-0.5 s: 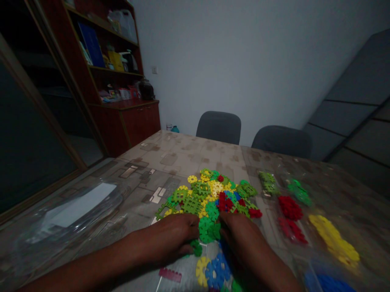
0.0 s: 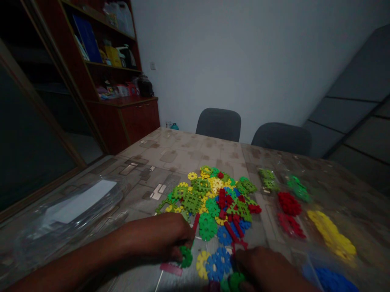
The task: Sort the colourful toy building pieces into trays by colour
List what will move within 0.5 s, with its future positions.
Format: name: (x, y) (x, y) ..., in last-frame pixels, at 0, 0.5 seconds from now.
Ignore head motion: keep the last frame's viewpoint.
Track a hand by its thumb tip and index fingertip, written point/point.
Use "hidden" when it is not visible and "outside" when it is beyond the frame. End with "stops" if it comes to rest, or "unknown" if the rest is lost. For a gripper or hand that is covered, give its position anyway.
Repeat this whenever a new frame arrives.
green flower disc: (185, 257) (202, 253)
left hand: (176, 261)/(177, 255) (190, 257)/(191, 255)
right hand: (250, 285)/(238, 275) (244, 281)/(232, 267)

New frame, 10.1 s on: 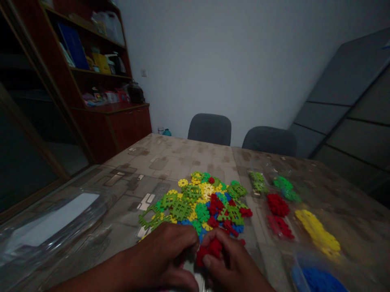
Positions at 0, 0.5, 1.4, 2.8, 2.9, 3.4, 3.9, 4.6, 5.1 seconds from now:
small red building pieces: (209, 251) (241, 242) (290, 227) hidden hidden hidden hidden hidden hidden
lime green lattice pieces: (180, 210) (180, 210) (180, 210) (177, 221) (173, 223) (163, 251) (153, 266) (145, 267) (147, 256)
left hand: outside/(187, 261) (188, 244)/(189, 246) (159, 233)/(172, 223) unknown
right hand: (202, 259)/(204, 254) (301, 218)/(300, 224) unknown

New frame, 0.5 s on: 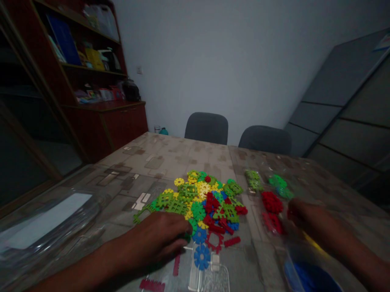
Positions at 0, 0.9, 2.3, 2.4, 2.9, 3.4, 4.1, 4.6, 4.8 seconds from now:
small red building pieces: (235, 239) (283, 223) hidden hidden hidden hidden hidden hidden hidden
lime green lattice pieces: (175, 206) (175, 206) (172, 220) (167, 222) (157, 251) (147, 266) (139, 267) (141, 255) (140, 272)
left hand: (184, 242)/(184, 244) (154, 232)/(167, 222) unknown

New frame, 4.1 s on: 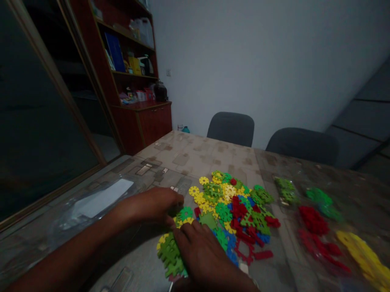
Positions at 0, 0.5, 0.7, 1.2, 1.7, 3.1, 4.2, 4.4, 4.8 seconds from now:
lime green lattice pieces: (172, 255) (176, 245) (174, 259) (193, 259) (307, 182) (292, 191) stops
left hand: (169, 226)/(177, 213) (173, 210)/(175, 205) (175, 213)/(179, 207) (178, 214)/(187, 205) unknown
right hand: (171, 290)/(170, 233) (179, 262)/(171, 236) (174, 282)/(172, 248) (199, 288)/(193, 241) (306, 189)/(299, 178) unknown

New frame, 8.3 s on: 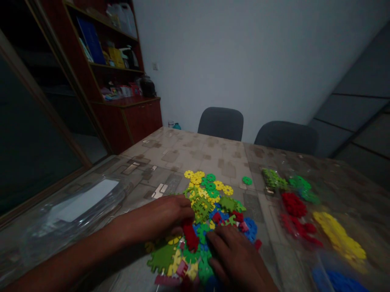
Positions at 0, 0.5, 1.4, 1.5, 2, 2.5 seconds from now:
red ridged building piece: (190, 235) (196, 231) (198, 223) stops
lime green triangle piece: (231, 222) (231, 222) (231, 222) (226, 228) (220, 224) (219, 228)
left hand: (185, 229)/(187, 231) (189, 233)/(188, 232) (191, 221)/(189, 227) (192, 221)/(190, 228) (194, 237)/(199, 223) (195, 224)/(196, 230)
right hand: (216, 252)/(207, 241) (209, 256)/(206, 253) (245, 238)/(239, 240) (238, 241)/(231, 242) (225, 240)/(219, 227) (229, 230)/(219, 223)

